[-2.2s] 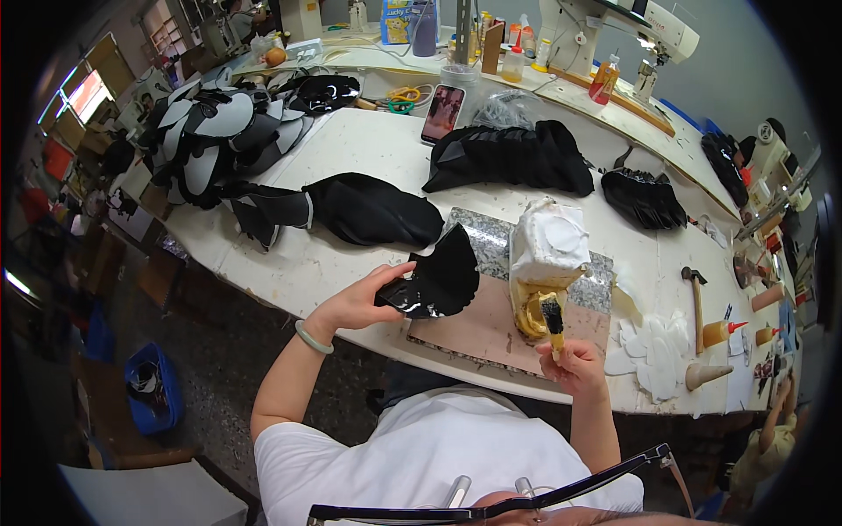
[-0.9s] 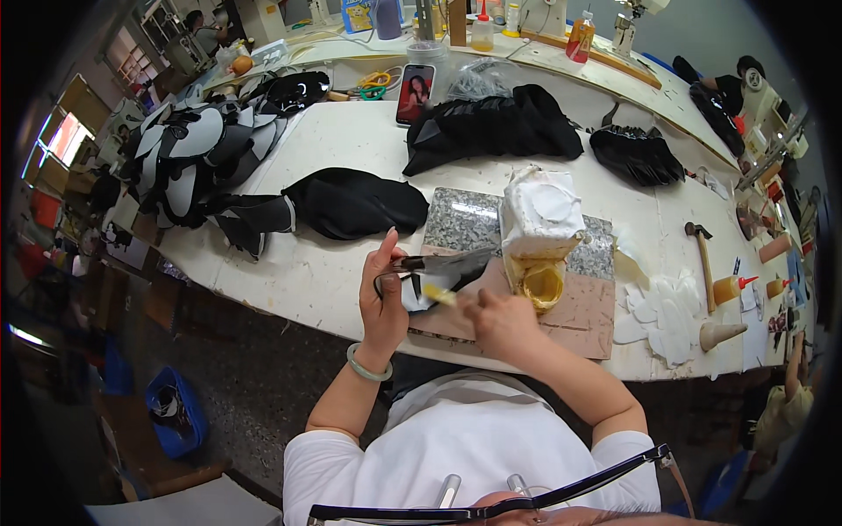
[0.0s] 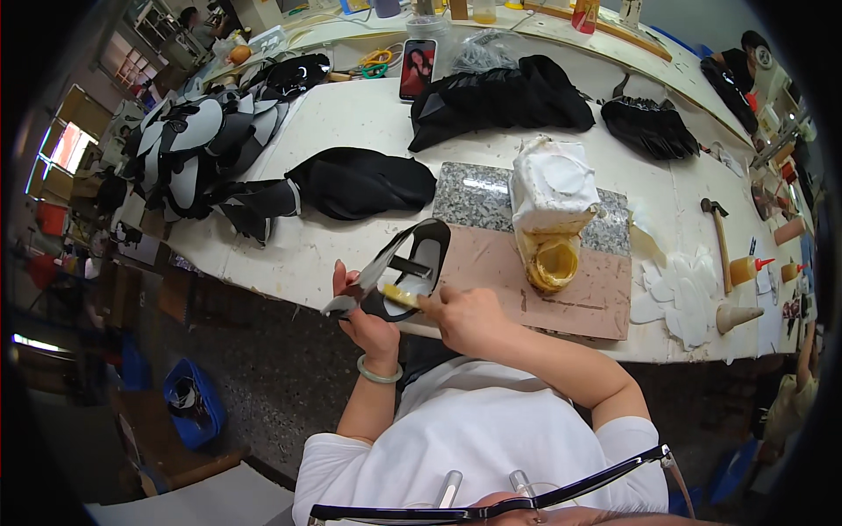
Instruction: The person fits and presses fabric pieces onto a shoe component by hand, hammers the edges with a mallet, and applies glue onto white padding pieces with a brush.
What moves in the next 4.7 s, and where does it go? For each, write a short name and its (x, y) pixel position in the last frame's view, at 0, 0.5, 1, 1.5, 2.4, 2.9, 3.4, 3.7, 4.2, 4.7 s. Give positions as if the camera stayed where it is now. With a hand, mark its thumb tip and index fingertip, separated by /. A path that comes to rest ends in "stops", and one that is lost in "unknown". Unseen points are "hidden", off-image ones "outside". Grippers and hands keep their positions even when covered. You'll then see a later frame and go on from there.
black glossy shoe upper: (399, 272) (400, 272) (392, 280) (414, 256) (311, 101) (338, 129) stops
yellow-handled glue brush: (407, 299) (430, 300) (424, 305) (470, 260) (678, 325) (739, 370) (752, 385) (762, 416) (705, 328) (609, 331)
white padding piece: hidden hidden hidden hidden hidden (736, 346) (747, 348) (753, 367) (661, 338) (611, 313)
left hand: (335, 304)/(340, 264) (349, 298)/(341, 262) (353, 292)/(338, 258) (374, 241)/(368, 208) (264, 106)/(277, 107) (305, 97)/(299, 90) (563, 271)/(566, 232) (655, 330)/(654, 318) (627, 338)/(629, 315) (572, 331)/(570, 305)
right hand: (446, 318)/(427, 300) (463, 320)/(445, 303) (441, 317)/(431, 309) (473, 288)/(469, 269) (680, 358)/(681, 335) (728, 354)/(733, 371) (746, 373)/(750, 388) (752, 413)/(761, 411) (690, 348)/(705, 340) (615, 357)/(618, 346)

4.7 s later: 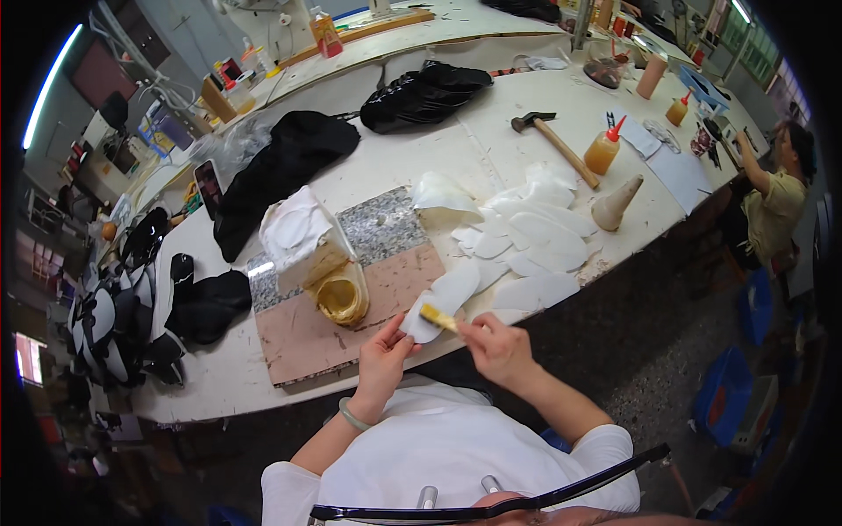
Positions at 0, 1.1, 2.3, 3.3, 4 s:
yellow-handled glue brush: (443, 320) (405, 293) (460, 312) (405, 285) (478, 256)
glue container with white top: (313, 256) (313, 256) (313, 256) (313, 256) (287, 232)
white padding piece: (442, 300) (442, 303) (447, 302) (412, 319) (412, 319)
left hand: (412, 338)/(404, 314) (431, 345)/(415, 321) (422, 335)/(424, 320) (336, 335)/(332, 313) (295, 256)/(277, 177)
right hand: (469, 338)/(463, 328) (443, 308)/(446, 299) (467, 320)/(470, 315) (442, 290)/(444, 277) (509, 285)/(504, 275)

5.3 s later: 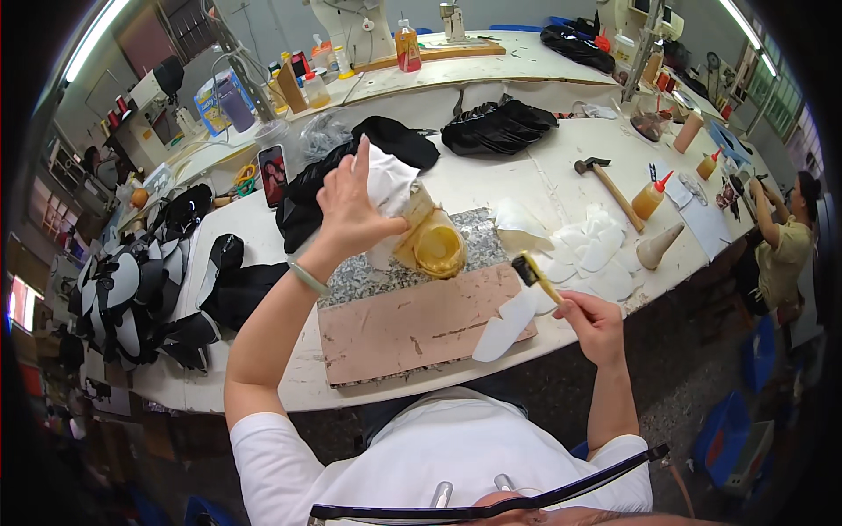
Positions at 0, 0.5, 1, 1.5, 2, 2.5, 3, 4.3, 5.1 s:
yellow-handled glue brush: (541, 280) (502, 250) (604, 246) (613, 254) (490, 264) (452, 261) (525, 292) (517, 337) (557, 284)
glue container with white top: (405, 213) (417, 223) (424, 221) (409, 226) (421, 232) (421, 228) (412, 230) stops
left hand: (398, 226)/(371, 139) (407, 232)/(384, 154) (444, 274)/(467, 234) (426, 269)/(438, 225) (416, 238)/(389, 160) (439, 229)/(393, 165) (441, 296)/(438, 279) (479, 361)/(487, 371) (481, 360)/(488, 371)
right hand: (564, 304)/(559, 296) (535, 277)/(536, 268) (620, 265)/(610, 265) (624, 275)/(614, 274) (523, 285)/(524, 278) (476, 277)/(480, 275) (552, 302)/(544, 304) (548, 355)/(540, 344) (581, 311)/(573, 296)

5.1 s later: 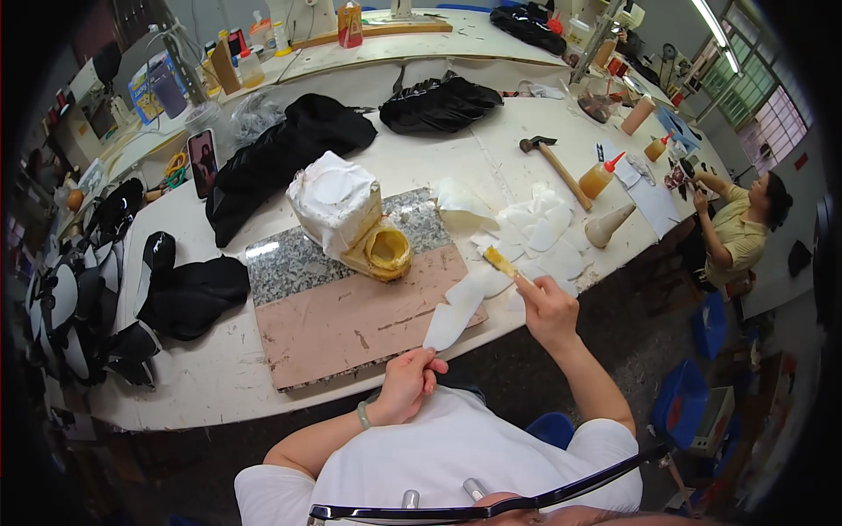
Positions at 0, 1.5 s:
yellow-handled glue brush: (504, 267) (394, 250)
left hand: (430, 351)/(439, 361) (507, 371)/(505, 355)
right hand: (531, 293)/(521, 279) (424, 262)/(426, 262)

